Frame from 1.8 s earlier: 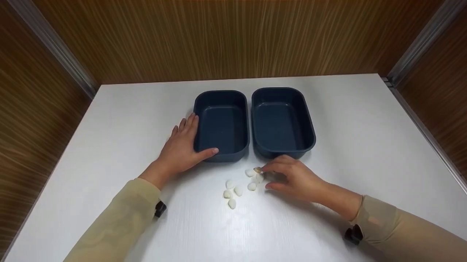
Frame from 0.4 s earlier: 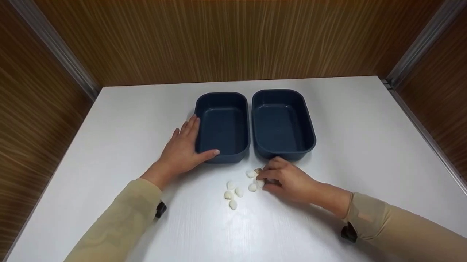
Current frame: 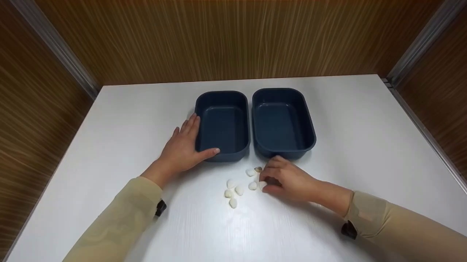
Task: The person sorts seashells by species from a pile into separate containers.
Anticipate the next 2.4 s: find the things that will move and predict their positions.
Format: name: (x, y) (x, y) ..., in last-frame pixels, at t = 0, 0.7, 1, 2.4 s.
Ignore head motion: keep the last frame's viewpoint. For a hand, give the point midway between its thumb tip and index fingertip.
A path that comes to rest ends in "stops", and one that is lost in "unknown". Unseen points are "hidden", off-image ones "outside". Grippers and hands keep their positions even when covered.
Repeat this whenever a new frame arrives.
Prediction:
white seashell: (262, 185) (263, 187) (263, 189) (230, 124)
right hand: (266, 183) (267, 185) (268, 186) (233, 121)

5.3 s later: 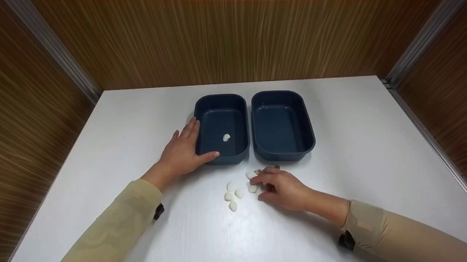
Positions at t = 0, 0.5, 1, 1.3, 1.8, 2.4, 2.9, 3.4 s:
white seashell: (252, 188) (252, 188) (252, 189) (252, 190) (253, 193) (255, 192) (246, 158) (233, 132)
right hand: (259, 188) (258, 189) (259, 189) (258, 189) (258, 191) (261, 190) (252, 159) (238, 131)

